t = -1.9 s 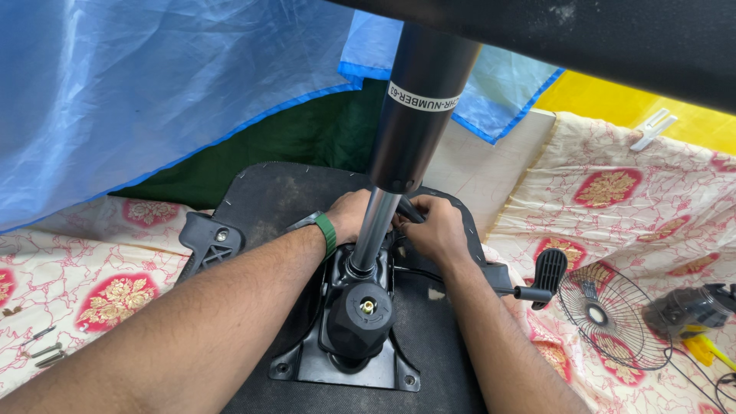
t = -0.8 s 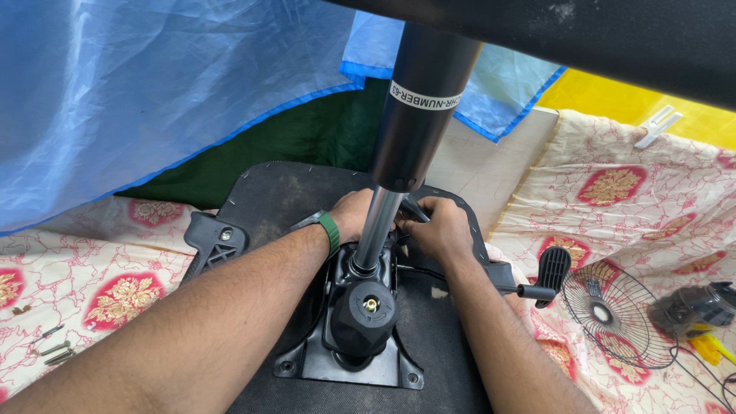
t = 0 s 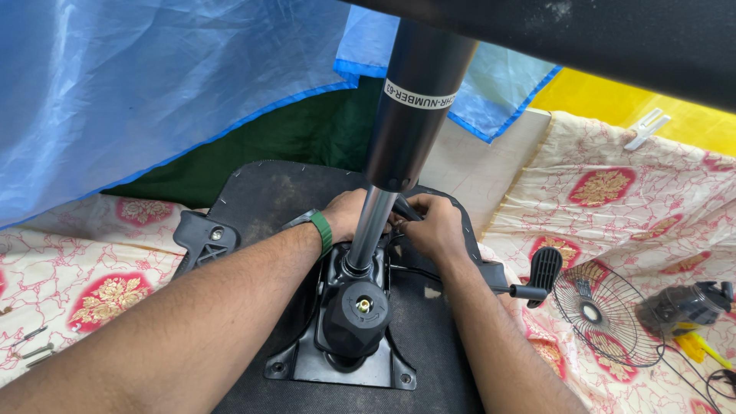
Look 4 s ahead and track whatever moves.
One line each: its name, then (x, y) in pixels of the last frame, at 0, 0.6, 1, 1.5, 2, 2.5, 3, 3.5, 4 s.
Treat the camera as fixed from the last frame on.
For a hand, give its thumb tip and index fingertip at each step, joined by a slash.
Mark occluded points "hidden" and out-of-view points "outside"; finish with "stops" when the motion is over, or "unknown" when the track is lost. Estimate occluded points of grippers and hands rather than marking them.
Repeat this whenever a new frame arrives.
right hand: (398, 221)/(401, 210) (395, 220)/(403, 216) (396, 224)/(411, 223) (404, 226)/(405, 212) stops

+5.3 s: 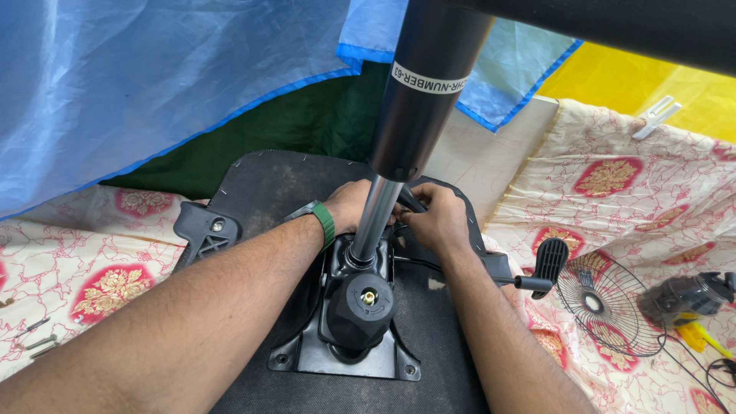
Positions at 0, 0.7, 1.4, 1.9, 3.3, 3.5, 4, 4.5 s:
large black-handled screwdriver: (409, 201) (410, 201) (409, 202) (408, 200) (422, 193) (420, 192) (418, 191) (422, 186)
left hand: (394, 218)/(395, 215) (393, 219)/(385, 219) (394, 215)/(388, 211) (393, 218)/(388, 218) (395, 209)/(400, 207) (395, 194)/(385, 194) (397, 203)/(393, 202) (385, 195)/(376, 190)
right hand: (399, 213)/(406, 202) (401, 216)/(408, 206) (398, 213)/(403, 204) (402, 215)/(408, 207) (407, 197)/(416, 192) (404, 195)/(414, 194) (401, 197)/(408, 192) (404, 187)/(415, 184)

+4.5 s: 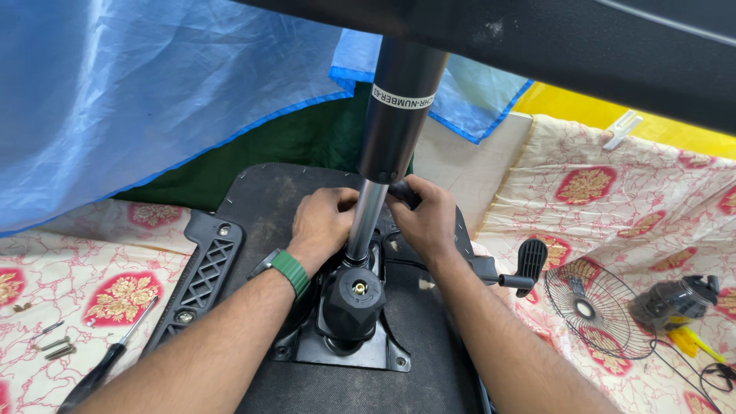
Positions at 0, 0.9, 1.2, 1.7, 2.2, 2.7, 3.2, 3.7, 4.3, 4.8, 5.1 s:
large black-handled screwdriver: (404, 194) (409, 209) (352, 199) (269, 196) (282, 173) (271, 196) (282, 200) (289, 203) (368, 152) (380, 153) (380, 154)
small metal bolt: hidden (313, 196) (284, 193) (252, 199) (222, 205) (171, 237) (188, 243) hidden hidden hidden hidden
small metal bolt: hidden (264, 176) (264, 176) (264, 176) (264, 176) (264, 176) (264, 176) (264, 176) (264, 176) (325, 198) (329, 203)
left hand: (370, 202)/(363, 198) (312, 204)/(318, 207) (279, 204)/(287, 205) (265, 200)/(273, 194) (220, 217)/(223, 205) (171, 247)/(168, 243) (184, 250)/(182, 246) (224, 216)/(225, 210) (322, 193)/(327, 180) (359, 217)/(368, 204) (360, 209)/(370, 204)
right hand: (387, 195)/(397, 192) (389, 184)/(390, 212) (337, 163)/(363, 211) (272, 197)/(275, 199) (248, 159)/(256, 187) (294, 144)/(245, 191) (252, 175)/(260, 196) (263, 175)/(283, 194) (336, 143)/(377, 161) (354, 159)/(394, 150) (353, 151)/(397, 137)

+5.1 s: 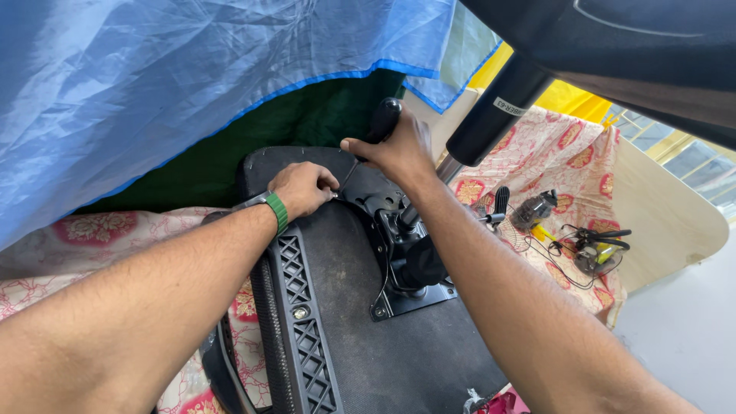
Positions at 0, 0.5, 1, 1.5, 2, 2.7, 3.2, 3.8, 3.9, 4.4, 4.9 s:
right hand: (346, 145)/(379, 129) (341, 149)/(380, 120) (346, 137)/(390, 105) (346, 132)/(392, 97) (341, 131)/(381, 119) (361, 110)/(382, 89) (362, 123)/(378, 89) (362, 113)/(378, 85) (363, 116)/(382, 95) (364, 121)/(373, 79) (362, 110)/(382, 82)

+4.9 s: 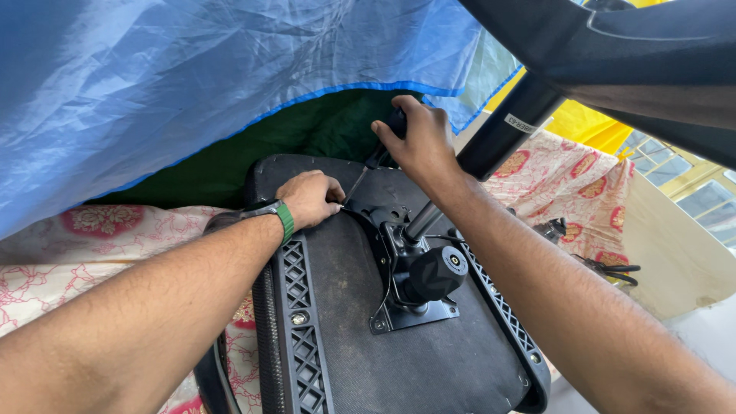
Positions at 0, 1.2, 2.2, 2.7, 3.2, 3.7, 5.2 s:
left hand: (338, 210)/(340, 200) (340, 211)/(339, 201) (341, 206)/(340, 198) (352, 192)/(350, 187) (355, 188)/(353, 184) (359, 184)/(354, 179) (362, 181)/(353, 174)
right hand: (374, 124)/(395, 99) (377, 136)/(379, 110) (379, 144)/(388, 133) (370, 140)/(387, 139) (372, 131)/(398, 144) (371, 136)/(394, 143) (374, 132)/(380, 110)

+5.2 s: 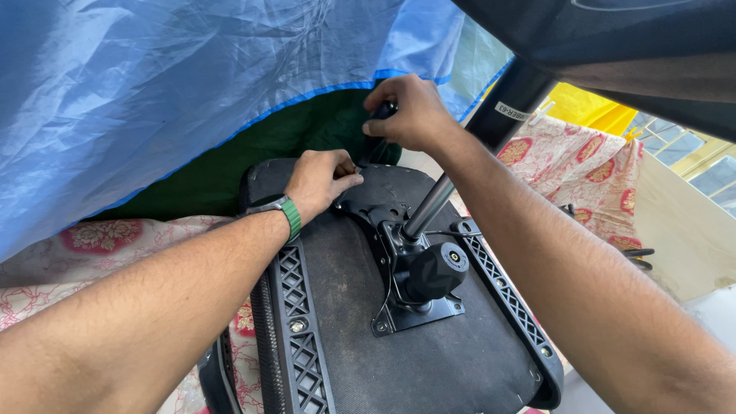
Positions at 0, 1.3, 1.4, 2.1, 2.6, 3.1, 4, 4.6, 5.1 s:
large black-handled screwdriver: (370, 149) (362, 153) (361, 154) (371, 156) (358, 155) (366, 153) (359, 149) (338, 127) (355, 129)
small metal bolt: (338, 206) (340, 208) (339, 208) (342, 210) (340, 210) (342, 210) (343, 209) (350, 199) (356, 190)
left hand: (360, 179)/(351, 173) (357, 184)/(348, 176) (357, 185)/(346, 177) (357, 179)/(357, 169) (355, 180)/(352, 172) (355, 180)/(354, 172) (351, 185)/(351, 177) (342, 169)/(339, 163) (358, 166)/(353, 161)
right hand: (366, 128)/(370, 105) (344, 193)/(351, 200) (346, 195)/(351, 200) (351, 197)/(351, 197) (349, 198)/(349, 199) (349, 193)/(349, 196) (349, 192)/(348, 190) (382, 207)/(373, 193) (501, 151)/(478, 173)

